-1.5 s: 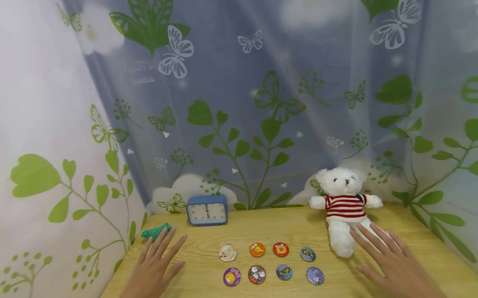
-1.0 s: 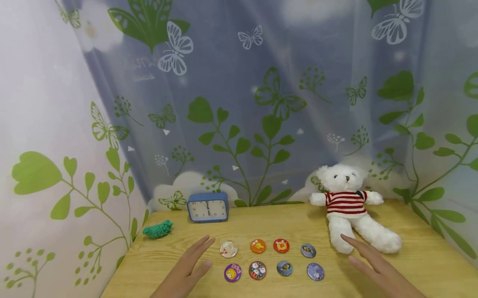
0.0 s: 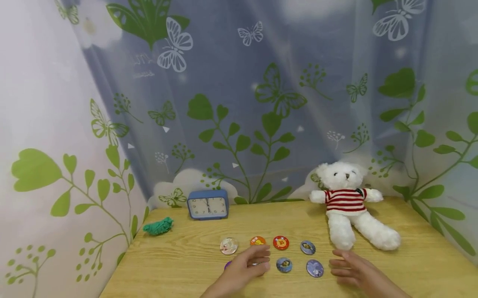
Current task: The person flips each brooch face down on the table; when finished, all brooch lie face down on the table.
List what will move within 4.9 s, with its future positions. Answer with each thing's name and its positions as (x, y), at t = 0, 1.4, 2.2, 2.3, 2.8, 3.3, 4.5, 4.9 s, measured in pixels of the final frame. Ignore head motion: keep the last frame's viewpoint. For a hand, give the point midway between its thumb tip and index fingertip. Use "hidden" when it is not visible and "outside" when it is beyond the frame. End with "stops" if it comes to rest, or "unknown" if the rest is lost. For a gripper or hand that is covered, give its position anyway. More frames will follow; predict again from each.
left hand: (268, 248) (303, 261) (304, 259) (303, 259) (305, 259) (307, 262) (307, 257) (307, 257)
right hand: (334, 248) (324, 253) (317, 256) stops

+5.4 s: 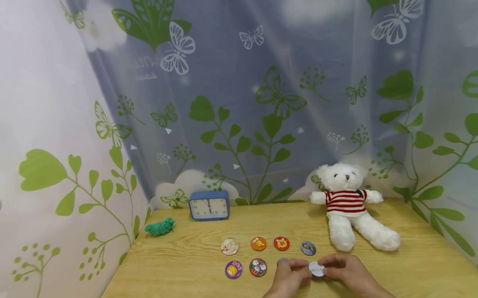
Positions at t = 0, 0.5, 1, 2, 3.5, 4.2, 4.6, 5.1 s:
left hand: (308, 262) (307, 262) (306, 259) (305, 260) (297, 237) (301, 239) (302, 240) (306, 241)
right hand: (317, 259) (317, 258) (319, 255) (321, 257) (315, 236) (315, 237) stops

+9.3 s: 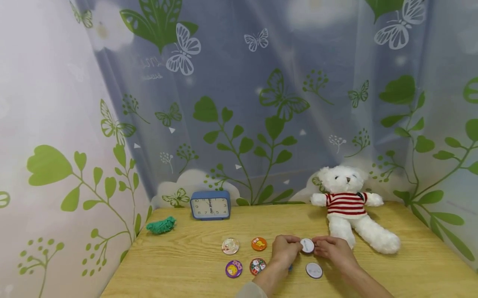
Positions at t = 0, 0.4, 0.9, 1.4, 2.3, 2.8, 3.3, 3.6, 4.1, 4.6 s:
left hand: (299, 239) (300, 239) (301, 240) (301, 240) (280, 231) (272, 233) (274, 234) (275, 236) (276, 236) (279, 240)
right hand: (312, 235) (312, 235) (312, 234) (312, 235) (302, 232) (292, 233) (287, 235) stops

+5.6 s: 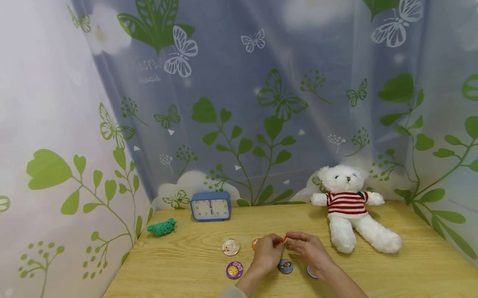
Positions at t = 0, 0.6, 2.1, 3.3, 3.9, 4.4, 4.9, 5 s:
right hand: (286, 232) (286, 232) (287, 233) (289, 234) (289, 235) (290, 235) (293, 238) (294, 240)

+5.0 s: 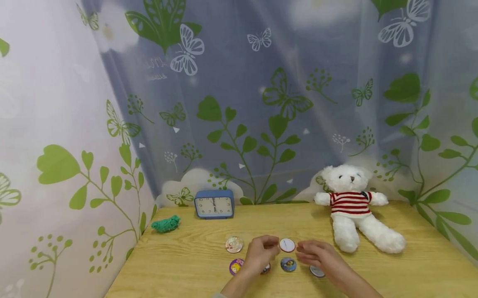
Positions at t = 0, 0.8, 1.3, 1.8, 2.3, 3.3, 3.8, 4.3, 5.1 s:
left hand: (278, 240) (283, 254) (286, 256) (287, 259) (288, 257) (287, 253) (286, 251) (283, 245) (284, 249)
right hand: (298, 239) (298, 249) (297, 250) (295, 253) (295, 250) (290, 248) stops

